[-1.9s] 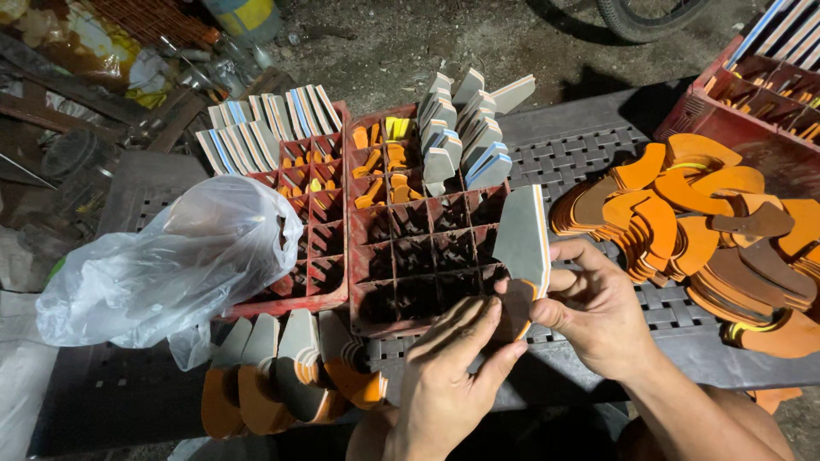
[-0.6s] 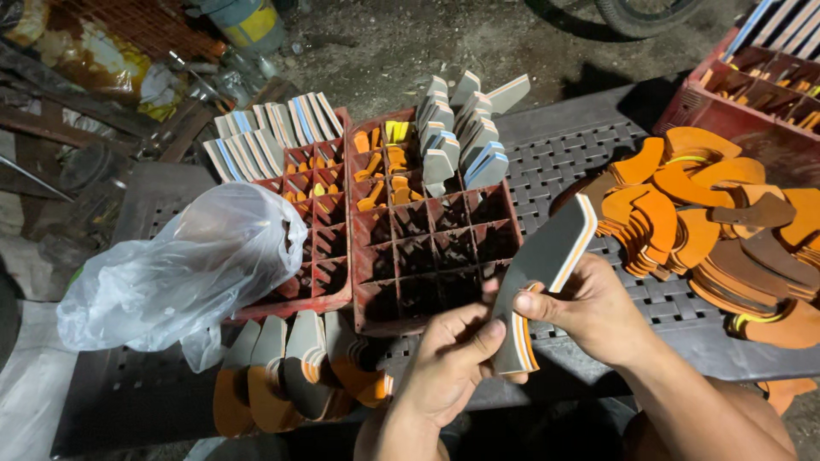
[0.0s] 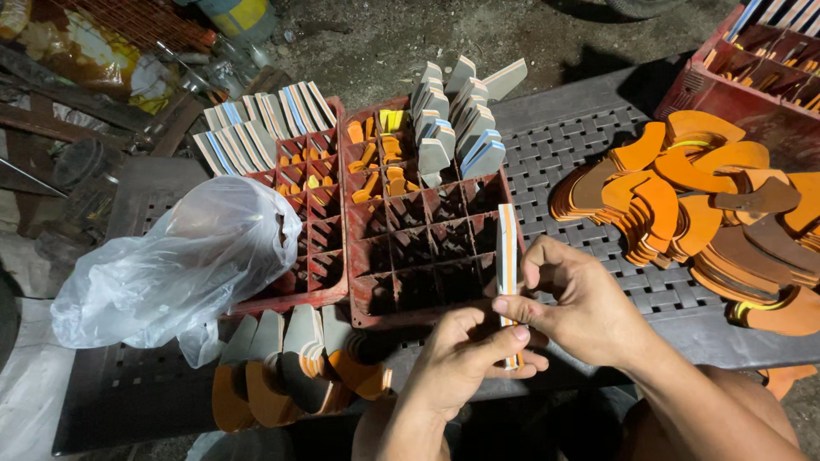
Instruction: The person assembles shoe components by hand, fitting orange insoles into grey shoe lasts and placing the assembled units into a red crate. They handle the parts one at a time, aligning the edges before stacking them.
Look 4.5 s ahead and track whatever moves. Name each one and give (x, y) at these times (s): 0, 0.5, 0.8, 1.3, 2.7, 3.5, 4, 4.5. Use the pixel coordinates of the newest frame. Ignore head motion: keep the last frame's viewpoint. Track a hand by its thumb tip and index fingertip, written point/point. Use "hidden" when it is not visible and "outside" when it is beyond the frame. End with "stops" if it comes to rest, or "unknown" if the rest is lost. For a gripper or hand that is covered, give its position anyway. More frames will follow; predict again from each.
grey layered shoe piece with orange stripe: (509, 284) (510, 286) (512, 297) (540, 320) (308, 261) (520, 260) (541, 260) (531, 266)
curved orange insole piece: hidden hidden hidden hidden (400, 175) (511, 289) (473, 281) (492, 291)
left hand: (520, 330)/(531, 320) (462, 293)/(524, 313) (501, 311)/(531, 351) (523, 332)/(552, 369) (316, 282)/(337, 256) (479, 289)/(488, 291) (485, 294)/(475, 284) (504, 311)/(487, 280)
right hand: (503, 302)/(533, 292) (505, 309)/(518, 260) (589, 236)/(509, 257) (587, 247)/(530, 289) (409, 168)/(407, 161) (496, 292)/(491, 265) (529, 286)/(529, 279) (511, 285)/(507, 262)

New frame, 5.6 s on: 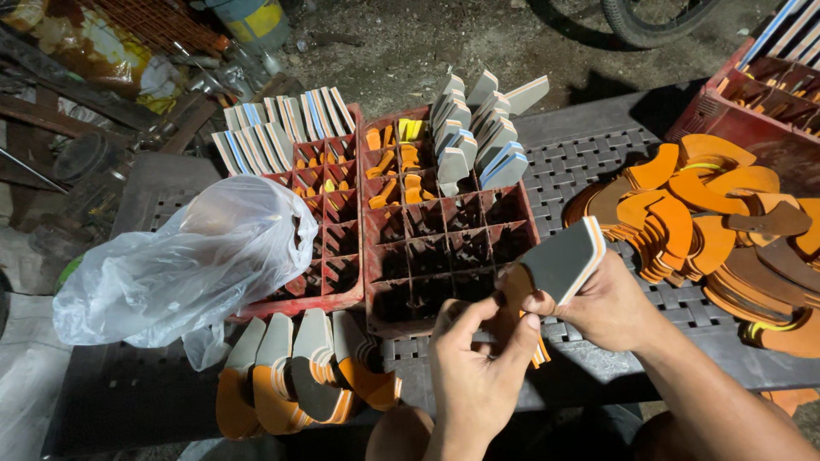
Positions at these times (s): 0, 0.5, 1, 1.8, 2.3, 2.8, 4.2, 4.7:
grey layered shoe piece with orange stripe: (548, 282) (545, 279) (581, 259) (558, 283) (520, 251) (517, 251) (493, 267) (550, 297)
curved orange insole piece: (515, 307) (514, 304) (541, 302) (538, 325) (517, 298) (517, 299) (470, 301) (511, 336)
left hand: (535, 319)/(512, 299) (531, 318)/(512, 300) (536, 323)/(543, 319) (554, 370)/(526, 346) (541, 334)/(515, 321) (544, 337)/(516, 322) (476, 340)/(462, 319) (510, 383)/(496, 342)
right hand: (527, 306)/(517, 280) (522, 304)/(519, 292) (565, 276)/(537, 256) (573, 299)/(541, 298) (541, 286)/(541, 280) (538, 287)/(528, 256) (556, 292)/(558, 239) (566, 302)/(538, 300)

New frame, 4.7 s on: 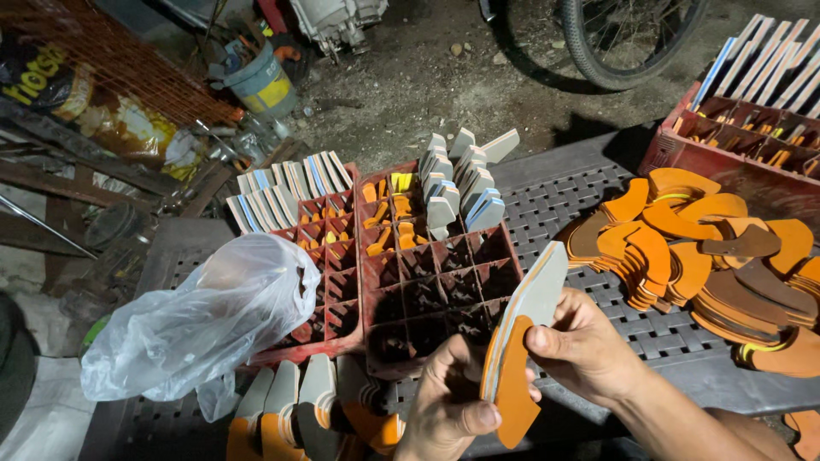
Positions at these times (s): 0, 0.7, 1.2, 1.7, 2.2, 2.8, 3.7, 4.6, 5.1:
grey layered shoe piece with orange stripe: (524, 330) (546, 322) (546, 327) (580, 351) (562, 343) (517, 310) (479, 306) (475, 304) (511, 318)
curved orange insole piece: (492, 369) (514, 360) (512, 369) (558, 401) (553, 390) (503, 349) (480, 352) (474, 351) (476, 364)
left hand: (490, 413)/(480, 375) (505, 362)/(513, 358) (492, 368)/(500, 353) (540, 381)/(565, 374) (535, 376)/(577, 384) (520, 347)/(512, 345) (496, 364)/(486, 337) (489, 363)/(461, 331) (514, 380)/(518, 339)
right hand: (538, 334)/(517, 334) (527, 344)/(512, 310) (599, 350)/(535, 280) (651, 260)/(553, 320) (628, 250)/(535, 302) (570, 252)/(517, 288) (500, 354)/(493, 324) (495, 360)/(487, 325) (508, 348)/(498, 332)

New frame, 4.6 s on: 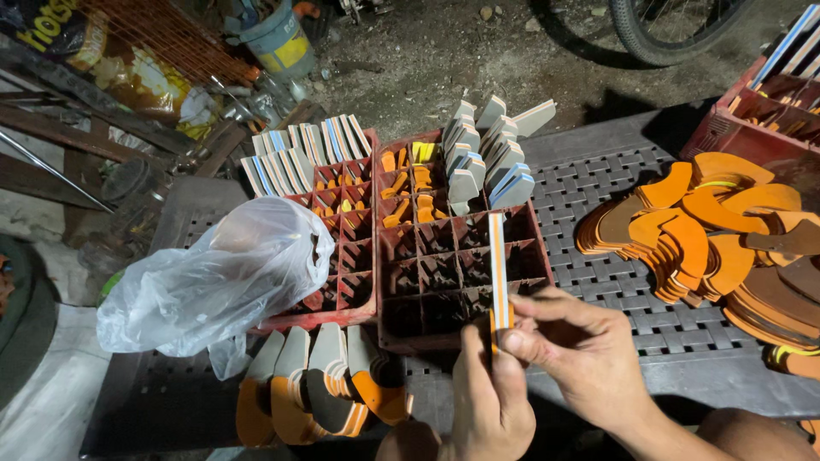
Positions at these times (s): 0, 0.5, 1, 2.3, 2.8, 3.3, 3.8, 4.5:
grey layered shoe piece with orange stripe: (498, 284) (536, 301) (538, 288) (549, 321) (544, 319) (545, 325) (554, 350) (553, 359)
curved orange insole piece: (493, 333) (494, 346) (515, 340) (527, 339) (526, 337) (519, 351) (548, 394) (547, 405)
left hand: (510, 347)/(481, 311) (536, 367)/(542, 324) (503, 326)/(527, 321) (540, 358)/(541, 346) (537, 356)/(537, 341) (470, 293)/(526, 306) (537, 348)/(563, 380) (547, 369)/(566, 395)
right hand: (515, 343)/(509, 306) (529, 332)/(519, 315) (521, 304)/(523, 282) (531, 325)/(525, 287) (529, 323)/(521, 291) (513, 339)/(516, 318) (611, 290)/(546, 336) (599, 276)/(540, 329)

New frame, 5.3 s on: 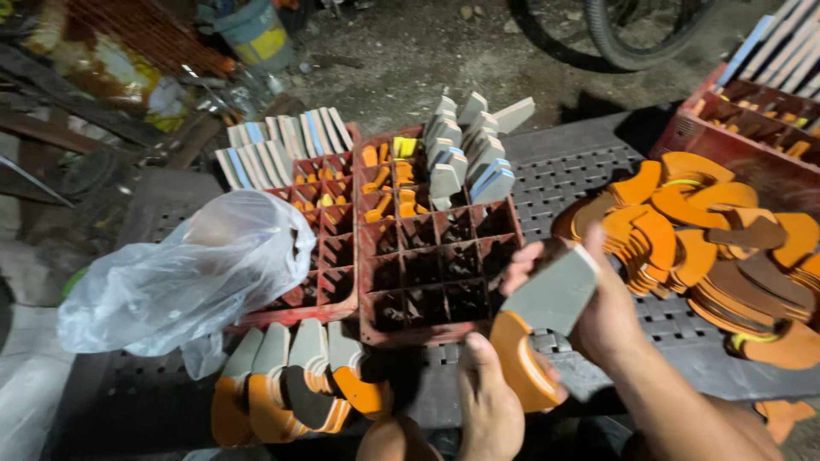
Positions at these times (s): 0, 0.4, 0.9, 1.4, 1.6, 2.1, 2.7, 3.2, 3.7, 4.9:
grey layered shoe piece with orange stripe: (538, 318) (544, 303) (541, 305) (533, 296) (533, 300) (523, 293) (503, 286) (494, 293) (501, 305) (308, 362)
curved orange insole piece: (520, 361) (515, 337) (514, 336) (500, 333) (501, 336) (499, 339) (493, 330) (486, 337) (480, 332) hidden
left hand: (467, 336)/(531, 339) (534, 341)/(511, 306) (529, 341)/(503, 309) (534, 338)/(508, 334) (532, 343)/(506, 344) (526, 338)/(497, 327) (515, 328)/(483, 310) (506, 332)/(485, 331) (510, 326)/(482, 339) (350, 366)/(332, 361)
right hand: (619, 228)/(526, 261) (550, 288)/(538, 281) (548, 279)/(532, 280) (536, 325)/(520, 280) (531, 325)/(518, 289) (530, 325)/(496, 254) (515, 326)/(520, 307) (505, 326)/(520, 318) (524, 322)/(513, 265) (507, 315)/(500, 308)

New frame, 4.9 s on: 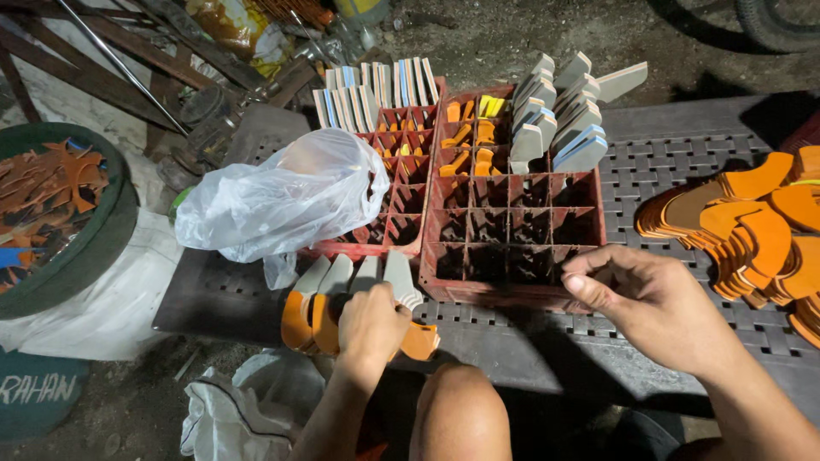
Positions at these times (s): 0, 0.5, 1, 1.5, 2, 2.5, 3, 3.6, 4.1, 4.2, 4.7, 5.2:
grey layered shoe piece with blue stripe: (583, 154) (583, 154) (583, 154) (583, 154) (583, 154) (583, 154) (583, 154) (583, 154) (583, 154) (583, 154) (587, 152) (541, 175)
left hand: (406, 309)/(390, 301) (405, 306)/(389, 296) (412, 305)/(392, 299) (412, 307)/(396, 301) (415, 302)/(397, 300) (405, 304)/(384, 299) (371, 298)/(383, 279) (574, 449)/(581, 443) (617, 415)/(600, 422) (622, 395)/(596, 406) (554, 307)/(542, 296) (524, 257)/(521, 222)
right hand: (576, 285)/(569, 278) (560, 295)/(565, 286) (551, 308)/(557, 292) (545, 315)/(552, 296) (546, 321)/(554, 300) (542, 322)/(553, 301) (545, 322)/(558, 302) (572, 295)/(579, 282) (634, 164)/(649, 179) (605, 159)/(649, 175) (622, 135)/(639, 157) (629, 133)/(615, 142)

